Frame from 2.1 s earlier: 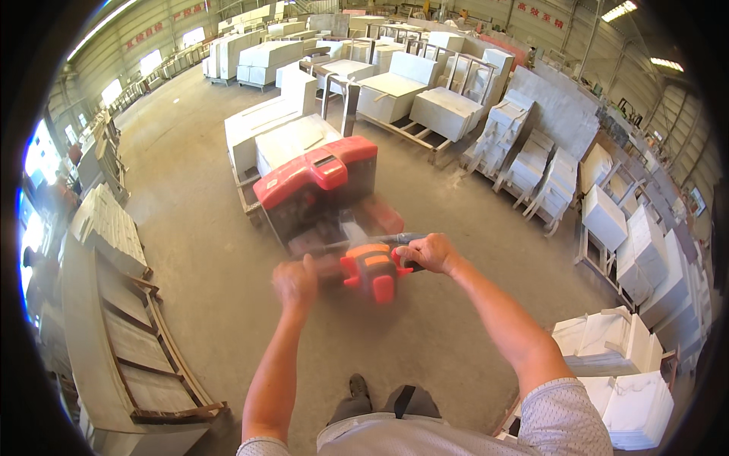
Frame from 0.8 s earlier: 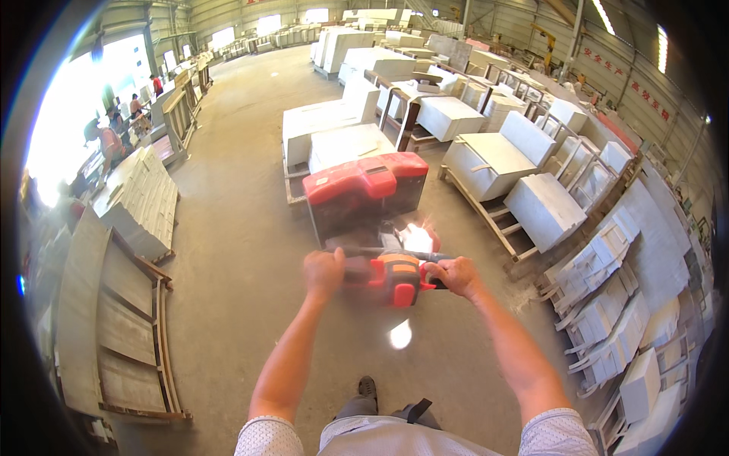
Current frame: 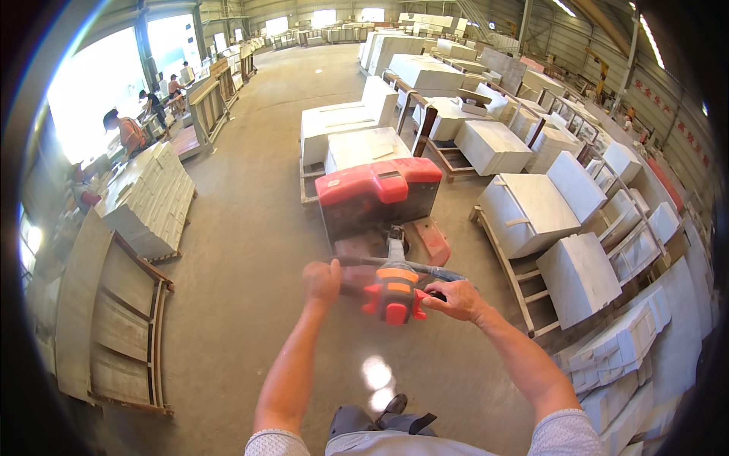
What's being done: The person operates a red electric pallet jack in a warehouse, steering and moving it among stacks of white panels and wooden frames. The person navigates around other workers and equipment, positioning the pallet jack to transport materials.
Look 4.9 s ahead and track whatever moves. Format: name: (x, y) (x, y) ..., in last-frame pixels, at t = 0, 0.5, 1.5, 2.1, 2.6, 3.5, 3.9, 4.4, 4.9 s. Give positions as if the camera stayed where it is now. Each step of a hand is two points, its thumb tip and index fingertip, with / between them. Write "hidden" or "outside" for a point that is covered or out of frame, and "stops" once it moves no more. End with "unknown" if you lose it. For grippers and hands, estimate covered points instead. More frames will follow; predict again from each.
red electric pallet jack: (382, 207) (386, 173) (384, 173) (384, 181) (372, 185) (396, 244) (381, 333) (347, 437) outside
rack loaded with white stone slabs: (357, 135) (367, 109) (347, 137) stops
left hand: (334, 264)/(330, 279) (354, 228)/(349, 247) (349, 224)/(349, 242) (352, 218)/(350, 234) (352, 222)/(351, 240) (493, 360)/(540, 304) unknown
right hand: (423, 303)/(426, 292) (443, 260)/(442, 242) (445, 266)/(435, 239) (446, 270)/(433, 231) (442, 277)/(433, 239) (435, 316)/(427, 281) (427, 365)/(418, 339) (358, 448)/(358, 432) outside

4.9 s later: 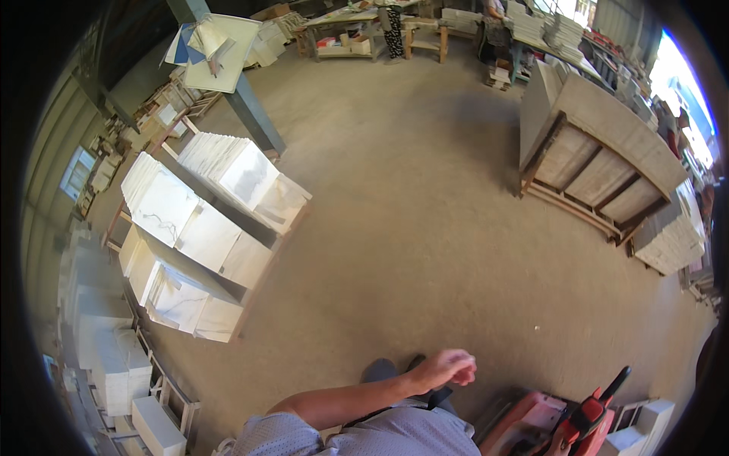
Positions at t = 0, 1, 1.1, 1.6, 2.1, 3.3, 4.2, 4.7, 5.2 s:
red electric pallet jack: (552, 431) (546, 317) (540, 289) (514, 193) (495, 146) (451, 46) (377, 53) (366, 46) (357, 56)
left hand: (469, 359)/(472, 370) (417, 188)/(418, 198) (425, 179)/(424, 189) (438, 141)/(436, 148) (416, 99)/(414, 104) (411, 53)/(407, 54) (411, 26)/(410, 31) (395, 22)/(395, 27) (377, 31)/(377, 35)
right hand: (560, 432)/(567, 427) (547, 332)/(549, 341) (545, 291)/(548, 301) (526, 174)/(532, 183) (502, 139)/(509, 146) (432, 50)/(446, 54) (371, 32)/(380, 36) (357, 27)/(367, 30) (345, 38)/(354, 39)

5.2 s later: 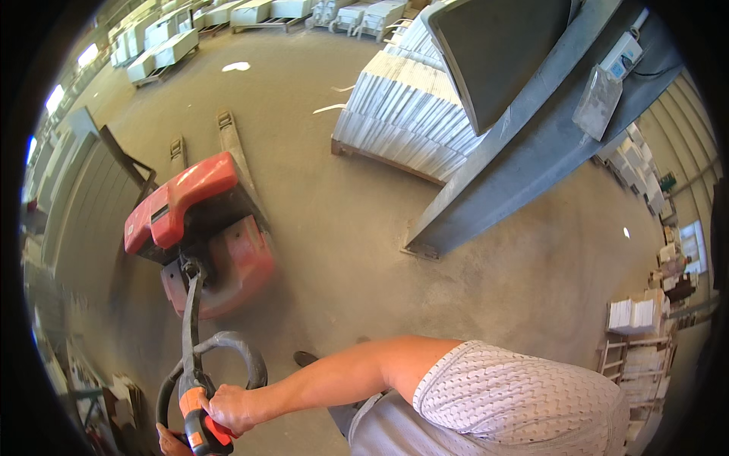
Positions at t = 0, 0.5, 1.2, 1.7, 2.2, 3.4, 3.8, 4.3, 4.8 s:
red electric pallet jack: (196, 226) (229, 310) (430, 448) outside (579, 439) (618, 357) (621, 342) (632, 316) (656, 299)
left hand: (157, 424)/(173, 433) outside outside outside outside (620, 404)/(616, 402) (632, 381)/(628, 378) (643, 346)/(637, 346) (651, 314)/(647, 312)
right hand: (243, 430)/(203, 391) outside (509, 455)/outside (550, 442)/(531, 452) (579, 425)/(569, 436) (633, 357)/(628, 366) (638, 335)/(635, 346) (643, 306)/(641, 317) (647, 286)/(645, 295)

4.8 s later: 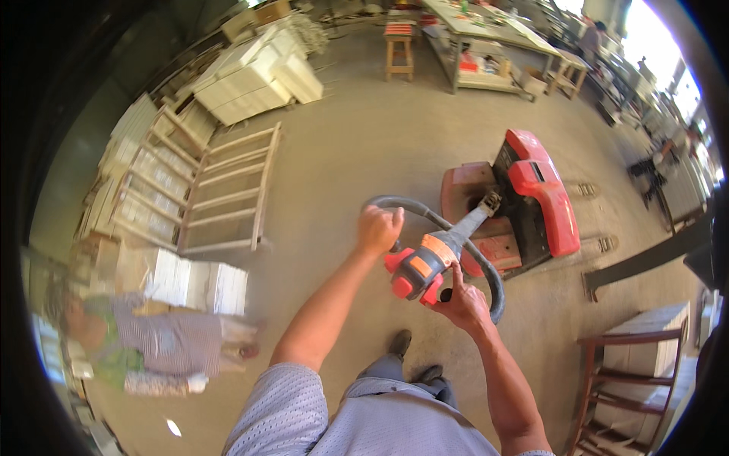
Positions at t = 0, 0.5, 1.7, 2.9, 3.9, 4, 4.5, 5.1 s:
red electric pallet jack: (524, 203) (526, 267) (516, 325) (519, 358) (491, 374) (492, 376) (510, 401) outside
left hand: (398, 210)/(387, 227) (328, 294)/(322, 302) (303, 364)/(305, 374) (320, 381)/(318, 389) (332, 398)/(327, 403) (331, 400)/(327, 405) (304, 423)/(304, 423) outside
right hand: (428, 303)/(461, 260) (378, 398)/(414, 348) (475, 332)/(484, 332) outside/(410, 452) outside outside outside outside

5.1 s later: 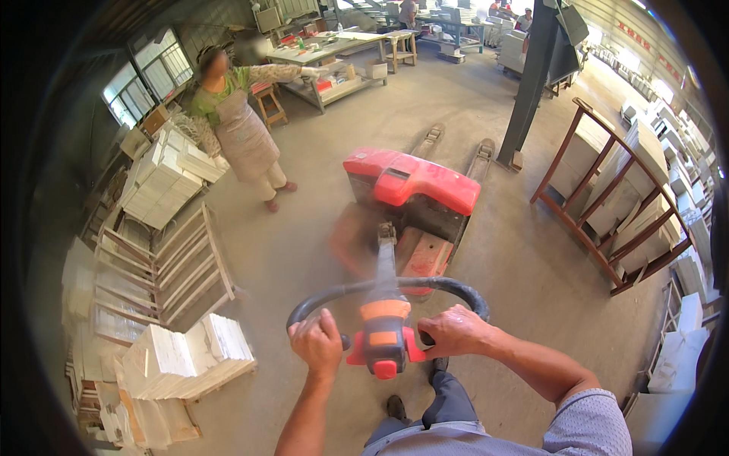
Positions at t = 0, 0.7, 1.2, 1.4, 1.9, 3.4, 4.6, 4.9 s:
red electric pallet jack: (408, 203) (405, 337) (398, 455) outside outside hidden hidden hidden
left hand: (323, 313)/(326, 330) (321, 445)/(325, 455) outside outside outside unknown
right hand: (422, 354)/(431, 339) outside outside outside outside unknown

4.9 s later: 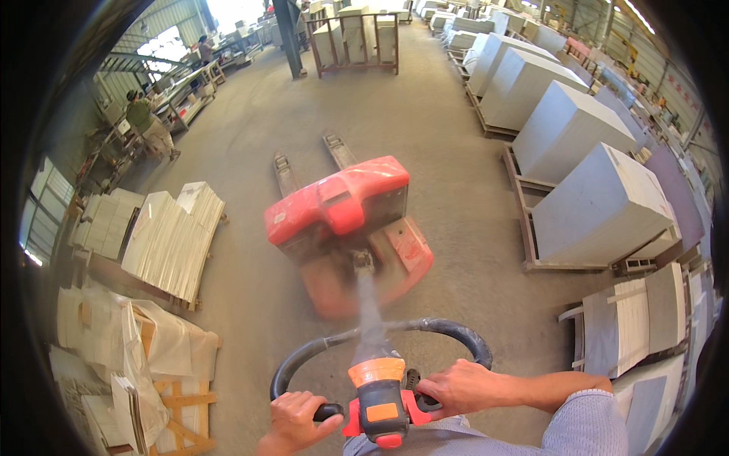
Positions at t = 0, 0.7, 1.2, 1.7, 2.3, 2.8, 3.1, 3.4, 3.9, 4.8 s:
red electric pallet jack: (342, 217) (336, 339) (361, 392) (397, 398) (388, 357) (315, 288) (292, 248) (262, 218) (216, 185) (221, 130)
left hand: (337, 413)/(323, 408) outside outside outside outside/(470, 451) (453, 432)/(437, 414) (402, 388)/(387, 371) (301, 336)/(305, 343) (179, 296)/(187, 298) (138, 206)/(143, 209)
right hand: (427, 411)/(432, 393) outside outside (516, 452)/(530, 434) (536, 362)/(540, 337) (496, 320)/(499, 291) (439, 269)/(447, 253) (357, 230)/(379, 225) (237, 224)/(266, 225) (167, 166)/(176, 182)

